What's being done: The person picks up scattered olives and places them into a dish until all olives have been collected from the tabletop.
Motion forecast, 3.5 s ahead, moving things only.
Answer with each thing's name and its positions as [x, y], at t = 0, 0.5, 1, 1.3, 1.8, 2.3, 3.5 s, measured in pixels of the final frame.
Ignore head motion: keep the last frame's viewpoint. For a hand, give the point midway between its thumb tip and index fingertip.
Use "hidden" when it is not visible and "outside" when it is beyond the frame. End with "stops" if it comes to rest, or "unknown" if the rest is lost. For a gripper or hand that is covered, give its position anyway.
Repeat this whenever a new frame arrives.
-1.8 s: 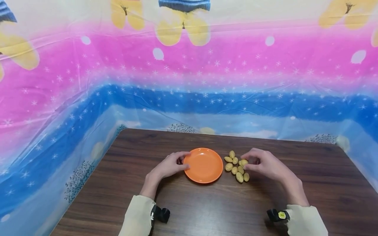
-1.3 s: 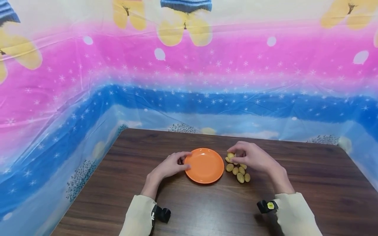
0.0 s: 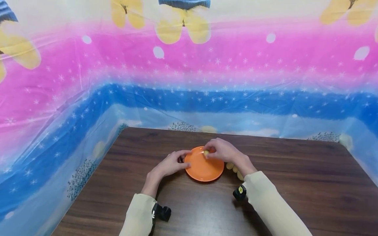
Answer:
right hand: [200, 152] [200, 154] [202, 152] [205, 152] [211, 152] [218, 151] [226, 150]

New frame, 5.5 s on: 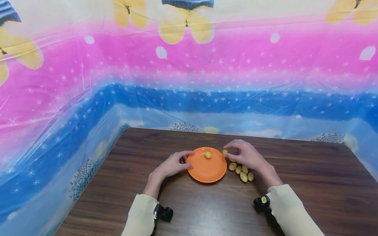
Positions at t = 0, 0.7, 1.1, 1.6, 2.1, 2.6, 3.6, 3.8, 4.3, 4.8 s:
yellow-green olive: [225, 153] [218, 153] [215, 155] [212, 157] stops
right hand: [219, 150] [213, 151] [210, 153] [207, 154] [206, 155] [208, 153] [221, 153] [222, 153] [224, 154] [226, 155]

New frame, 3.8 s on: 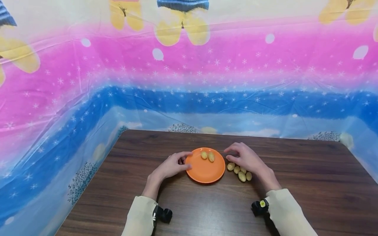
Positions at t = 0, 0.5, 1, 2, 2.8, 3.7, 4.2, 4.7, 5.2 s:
yellow-green olive: hidden [229, 158] [229, 158] [230, 156] [224, 157] [217, 160] stops
right hand: [220, 153] [223, 154] [224, 156] [225, 154] [218, 155] [212, 158] [213, 158] [218, 155] [226, 152]

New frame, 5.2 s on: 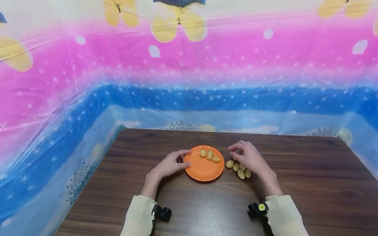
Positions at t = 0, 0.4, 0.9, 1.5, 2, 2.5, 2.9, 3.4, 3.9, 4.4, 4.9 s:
yellow-green olive: hidden [235, 157] [235, 157] [235, 157] [235, 157] [235, 156] [233, 155] [229, 156] [226, 157] [222, 160] [219, 164]
right hand: [224, 150] [227, 151] [228, 152] [228, 153] [227, 153] [227, 152] [225, 152] [221, 153] [218, 154] [215, 158] [212, 162]

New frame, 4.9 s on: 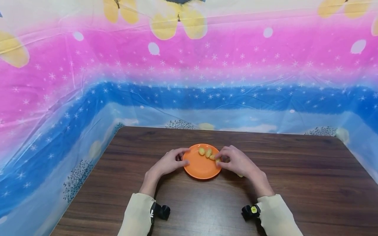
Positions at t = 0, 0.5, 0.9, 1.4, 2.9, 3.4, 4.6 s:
right hand: [211, 160] [210, 160] [217, 155] [223, 152] [221, 159] [222, 160] [219, 154]

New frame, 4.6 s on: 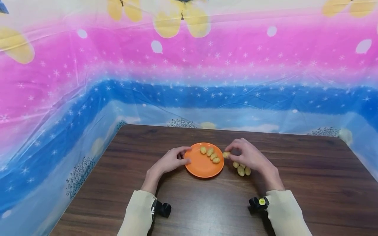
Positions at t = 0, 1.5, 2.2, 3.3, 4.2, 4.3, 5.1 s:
yellow-green olive: [226, 155] [199, 152] [197, 156] stops
right hand: [221, 153] [195, 151] [192, 154] [209, 152] [224, 153] [226, 153] [234, 155]

